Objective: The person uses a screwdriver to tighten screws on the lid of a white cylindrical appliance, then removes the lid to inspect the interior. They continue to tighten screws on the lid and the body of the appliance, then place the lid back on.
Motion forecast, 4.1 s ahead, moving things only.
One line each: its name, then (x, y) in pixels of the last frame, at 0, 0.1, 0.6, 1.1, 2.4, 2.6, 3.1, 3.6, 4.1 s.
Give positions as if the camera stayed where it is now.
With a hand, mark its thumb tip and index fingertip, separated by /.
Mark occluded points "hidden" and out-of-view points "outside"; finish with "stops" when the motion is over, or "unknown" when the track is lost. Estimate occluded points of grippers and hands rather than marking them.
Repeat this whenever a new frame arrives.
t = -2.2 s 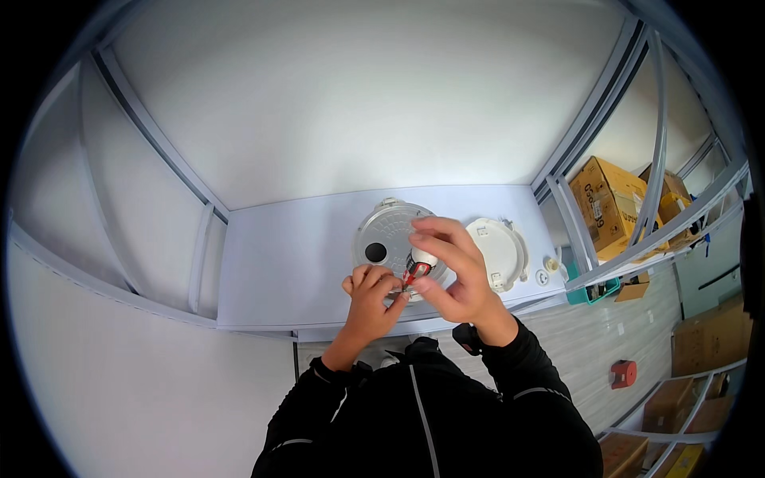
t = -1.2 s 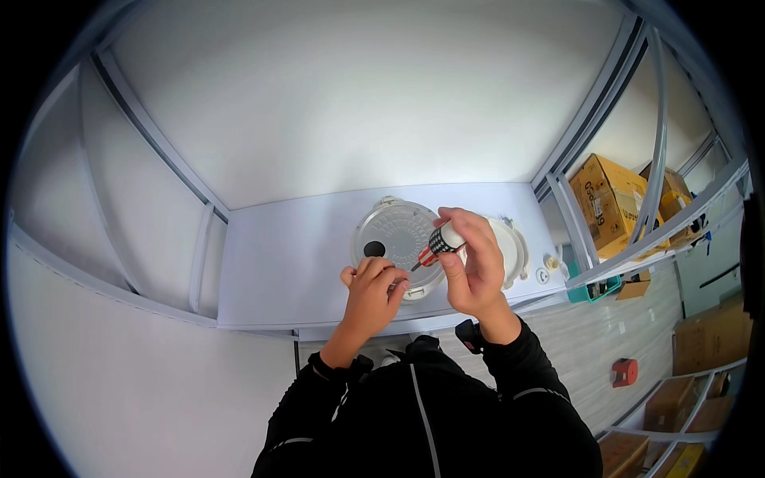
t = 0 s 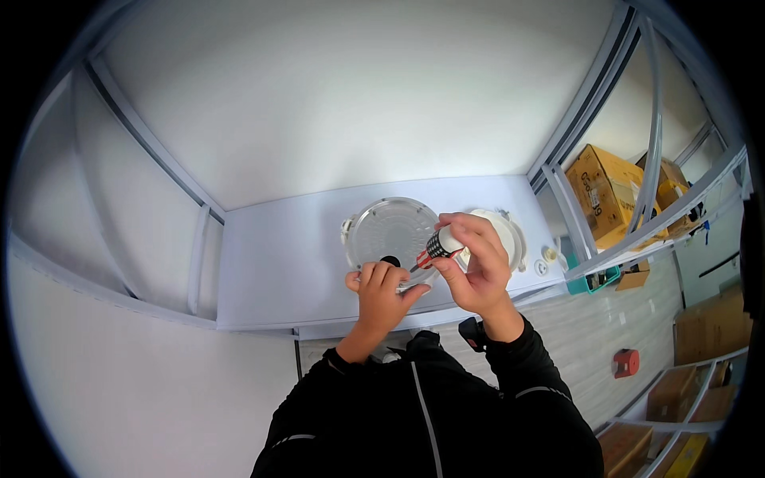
red and white screwdriver: (438, 247) (439, 248) (418, 261) (417, 264) (416, 263) (429, 254) (446, 252) stops
left hand: (426, 286)/(406, 280) (417, 289)/(404, 281) (403, 291)/(399, 282) (401, 293)/(398, 281) (405, 290)/(401, 277) (411, 288)/(407, 275) (423, 278)/(418, 266) (422, 279)/(418, 268) (423, 285)/(417, 272)
right hand: (433, 259)/(447, 225) (432, 260)/(447, 226) (411, 281)/(421, 241) (407, 283)/(413, 239) (417, 267)/(414, 241) (428, 267)/(424, 241) (444, 254)/(438, 227) (453, 244)/(441, 217) (444, 257)/(435, 224)

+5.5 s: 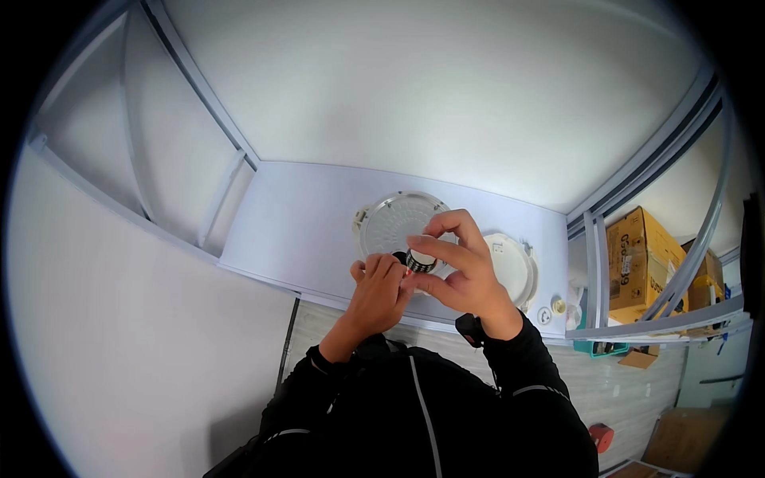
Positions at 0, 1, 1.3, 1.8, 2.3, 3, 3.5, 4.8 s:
red and white screwdriver: (420, 259) (415, 256) (414, 255) (419, 255) (421, 250) (424, 244) (446, 236) (453, 248)
left hand: (406, 288)/(404, 275) (408, 288)/(404, 277) (408, 288)/(404, 275) (409, 290)/(405, 275) (409, 290)/(405, 276) (410, 291)/(402, 280) (412, 281)/(412, 271) (420, 278)/(399, 274)
right hand: (416, 268)/(410, 234) (414, 268)/(406, 226) (414, 268)/(406, 228) (418, 268)/(411, 227) (412, 271)/(415, 219) (420, 260)/(425, 207) (442, 245)/(456, 198) (443, 261)/(468, 213)

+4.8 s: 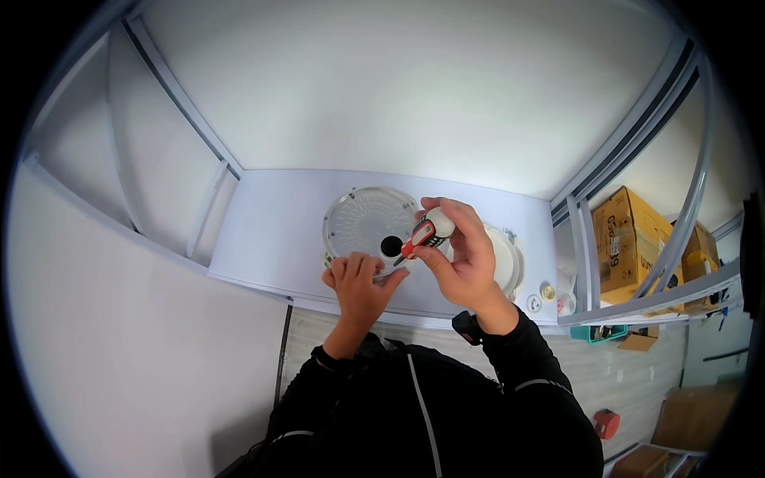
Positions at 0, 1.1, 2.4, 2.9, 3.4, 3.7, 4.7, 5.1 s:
red and white screwdriver: (423, 235) (373, 253) (339, 244) (332, 237) (321, 232) stops
round metal inner lid: (373, 231) (367, 225) (361, 217) stops
white rice cooker body: (374, 241) (361, 234) (318, 215) stops
left hand: (402, 272)/(379, 270) (368, 277)/(365, 272) (359, 271)/(357, 262) (353, 271)/(353, 260) stops
right hand: (415, 250)/(434, 199) (364, 267)/(373, 232) (343, 249)/(339, 215) (333, 248)/(341, 217) (317, 245)/(325, 209) (322, 243)/(326, 210) (322, 248)/(332, 209) (323, 249)/(323, 213)

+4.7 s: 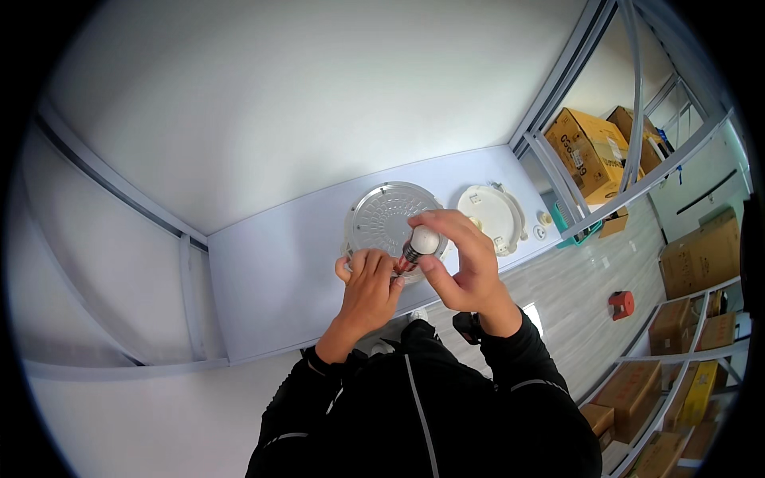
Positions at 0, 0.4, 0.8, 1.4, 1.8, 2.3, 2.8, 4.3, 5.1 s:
red and white screwdriver: (416, 249) (415, 254) (414, 253) (415, 256) (417, 257) (422, 248) (422, 248) (458, 226) (391, 274)
round metal inner lid: (393, 225) (393, 225) (393, 225) (393, 225) (393, 225) (393, 225) (393, 225) (398, 225) (327, 265)
left hand: (400, 280)/(395, 266) (400, 280)/(395, 267) (400, 279)/(394, 267) (401, 279)/(396, 268) (400, 278)/(394, 268) (402, 278)/(395, 267) (403, 276)/(395, 269) (385, 277)/(343, 224) (320, 319)/(273, 272)
right hand: (414, 268)/(415, 224) (414, 269)/(410, 232) (409, 270)/(407, 224) (417, 270)/(409, 236) (420, 267)/(413, 229) (421, 265)/(415, 222) (426, 257)/(425, 215) (439, 227)/(445, 214) (368, 288)/(379, 244)

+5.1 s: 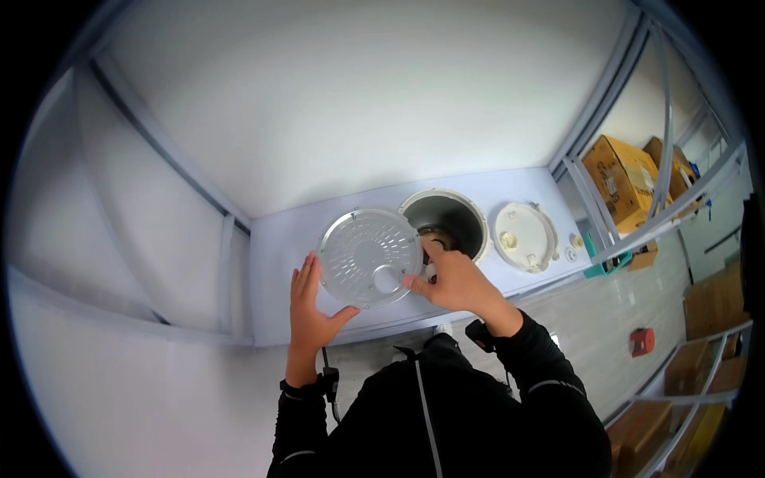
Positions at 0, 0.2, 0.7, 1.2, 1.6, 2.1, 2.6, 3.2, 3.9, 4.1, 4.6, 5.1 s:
red and white screwdriver: (429, 272) (401, 286) (390, 299) (386, 300) (382, 302) (475, 242) (454, 226) (449, 229) (514, 189) (548, 180) (552, 180) (547, 184)
round metal inner lid: (371, 257) (343, 274) (349, 292) (356, 287) (354, 283) stops
white plastic lid ring: (443, 228) (443, 228) (443, 228) (443, 228) (443, 228) (443, 228) (439, 233) (442, 233) (442, 232) (441, 229) (388, 229) (436, 222)
left hand: (355, 309)/(317, 257) (335, 326)/(295, 281) (351, 334)/(311, 303) (359, 324)/(324, 298) (359, 318)/(322, 290) (409, 280)/(386, 243) (435, 282)/(415, 269) (437, 284)/(415, 270) (457, 286)/(450, 273) (456, 281)/(450, 272) (410, 290)/(403, 282) (444, 281)/(436, 275)
right hand: (407, 282)/(421, 243) (379, 298)/(391, 250) (377, 306)/(390, 267) (381, 298)/(396, 263) (385, 320)/(368, 274) (469, 261)/(503, 201) (449, 237)/(448, 208) (445, 241)/(441, 214) (515, 199)/(540, 166) (558, 186)/(586, 166) (561, 186)/(585, 172) (553, 192)/(582, 177)

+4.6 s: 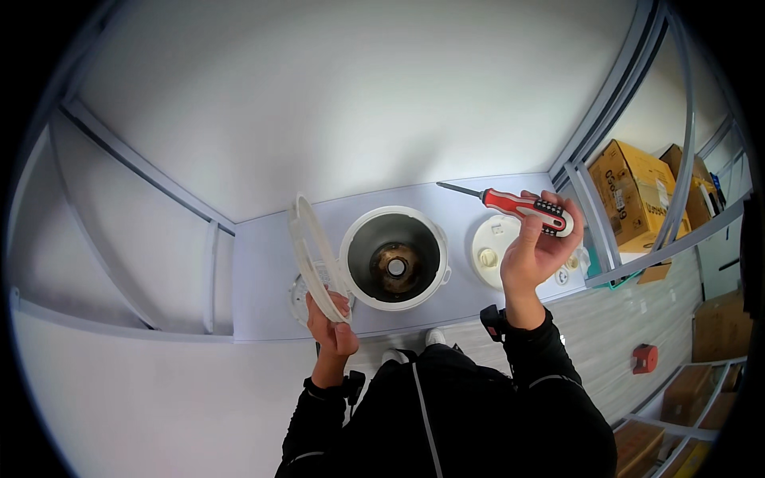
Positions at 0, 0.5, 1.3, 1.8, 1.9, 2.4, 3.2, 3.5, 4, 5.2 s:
red and white screwdriver: (519, 207) (508, 214) (501, 221) (498, 222) (498, 227) (525, 273) (515, 353) (507, 375) (494, 376) (441, 339)
white rice cooker body: (393, 258) (393, 258) (398, 257) (398, 262) (400, 261) (415, 255) (402, 249) stops
white plastic lid ring: (320, 259) (380, 248) (398, 257) (397, 262) (400, 260) (416, 252) (403, 243) stops
left hand: (348, 317)/(344, 307) (392, 307)/(382, 301) (381, 304)/(359, 262) (381, 310)/(362, 283) (391, 311)/(368, 285) (399, 313)/(397, 284) (464, 337)/(464, 306) (498, 358)/(507, 345) (489, 365)/(496, 354) (441, 329)/(443, 325)
right hand: (529, 216)/(565, 198) (514, 224)/(557, 206) (503, 230)/(542, 208) (496, 234)/(540, 210) (494, 239)/(540, 215) (522, 285)/(569, 281) (506, 368)/(536, 377) (494, 396)/(523, 400) (501, 399)/(498, 382) (447, 359)/(449, 342)

